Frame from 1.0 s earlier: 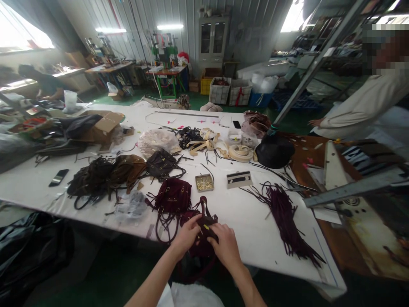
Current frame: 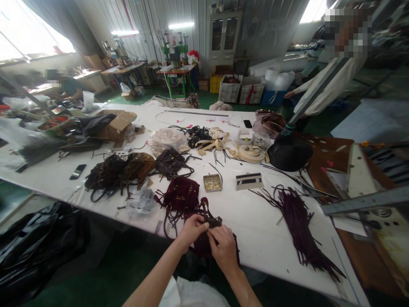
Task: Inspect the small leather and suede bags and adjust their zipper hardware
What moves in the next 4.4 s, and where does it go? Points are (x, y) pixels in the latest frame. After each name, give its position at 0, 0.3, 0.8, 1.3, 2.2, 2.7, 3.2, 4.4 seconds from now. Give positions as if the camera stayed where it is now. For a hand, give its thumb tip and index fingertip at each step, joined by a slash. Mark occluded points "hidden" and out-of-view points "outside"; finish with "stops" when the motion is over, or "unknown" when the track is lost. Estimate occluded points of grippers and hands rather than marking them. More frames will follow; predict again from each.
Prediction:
burgundy suede bag: (208, 239) (208, 236) (208, 236) (207, 230) (207, 240) (209, 243) (209, 242) (210, 238)
left hand: (209, 224)/(204, 222) (198, 228)/(197, 224) (199, 233)/(199, 226) (207, 235)/(201, 219) (196, 230)/(194, 223) (197, 232)/(194, 222) (200, 237)/(197, 223) (201, 230)/(197, 221)
right hand: (210, 233)/(207, 234) (216, 242)/(219, 220) (218, 235)/(215, 227) (210, 234)/(209, 226) (197, 232)/(200, 221) (198, 233)/(200, 222) (199, 234)/(200, 221) (208, 228)/(208, 222)

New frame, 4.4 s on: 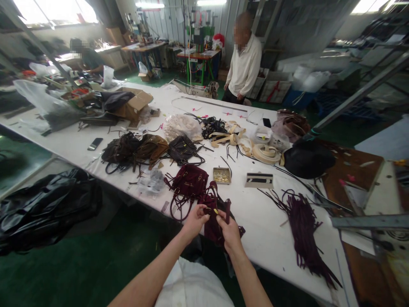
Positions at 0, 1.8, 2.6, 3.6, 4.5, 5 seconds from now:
burgundy suede bag: (218, 224) (204, 224) (203, 226) (208, 223) (243, 220) (256, 219)
left hand: (210, 216)/(207, 208) (202, 205)/(203, 202) (202, 207)/(201, 202) (202, 213)/(199, 202) (160, 233)/(159, 235) (169, 230)/(168, 234)

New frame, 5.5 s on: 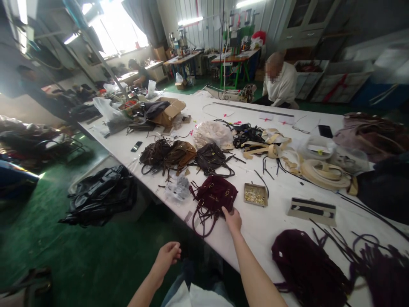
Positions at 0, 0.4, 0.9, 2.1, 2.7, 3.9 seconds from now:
burgundy suede bag: (215, 196) (219, 202) (215, 222) (211, 227) (216, 226) (210, 239)
left hand: (181, 244)/(180, 245) (192, 234)/(192, 229) (211, 227)/(212, 228) (202, 226)/(203, 224) (176, 202)/(172, 199) (203, 231)/(206, 231)
right hand: (223, 208)/(227, 209) (223, 203)/(225, 204) (213, 257)/(205, 247) (218, 248)/(221, 228) (238, 229)/(228, 224) (218, 245)/(216, 241)

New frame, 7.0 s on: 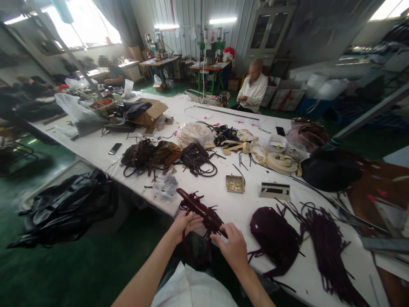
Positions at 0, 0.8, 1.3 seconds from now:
left hand: (196, 211)/(196, 213) (188, 214)/(187, 213) (198, 218)/(197, 216)
right hand: (216, 233)/(220, 228) (232, 230)/(227, 223) (219, 242)/(223, 219)

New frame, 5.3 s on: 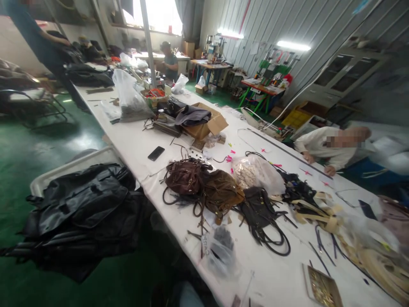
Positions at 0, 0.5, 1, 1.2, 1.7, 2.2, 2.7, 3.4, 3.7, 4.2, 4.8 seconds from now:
olive brown suede bag: (222, 191) (217, 189) (211, 187) (208, 186) (192, 204) (196, 207) (194, 214) (192, 212) stops
yellow zipper pull wrap: hidden hidden hidden hidden (221, 183) (221, 183) (221, 183) (223, 190) (224, 193) (225, 198) (236, 201)

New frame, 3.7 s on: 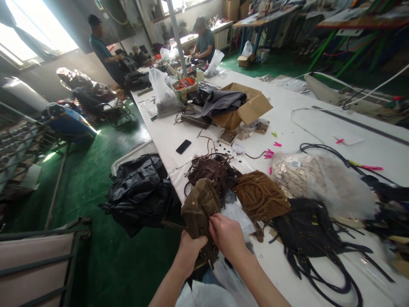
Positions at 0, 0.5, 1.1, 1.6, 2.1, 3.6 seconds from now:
olive brown suede bag: (202, 215) (197, 217) (199, 215) (202, 214) (203, 212) (255, 259)
yellow zipper pull wrap: (213, 217) (213, 224) (228, 233) hidden hidden hidden
left hand: (207, 238)/(208, 229) (198, 234)/(198, 225) (195, 234)/(193, 220) (192, 231)/(194, 225) (192, 228)/(193, 224) (181, 231)/(189, 234)
right hand: (212, 222)/(210, 224) (221, 217)/(217, 220) (233, 225)/(231, 220) (232, 229)/(235, 238) (218, 228)/(216, 219) (276, 275)/(264, 261)

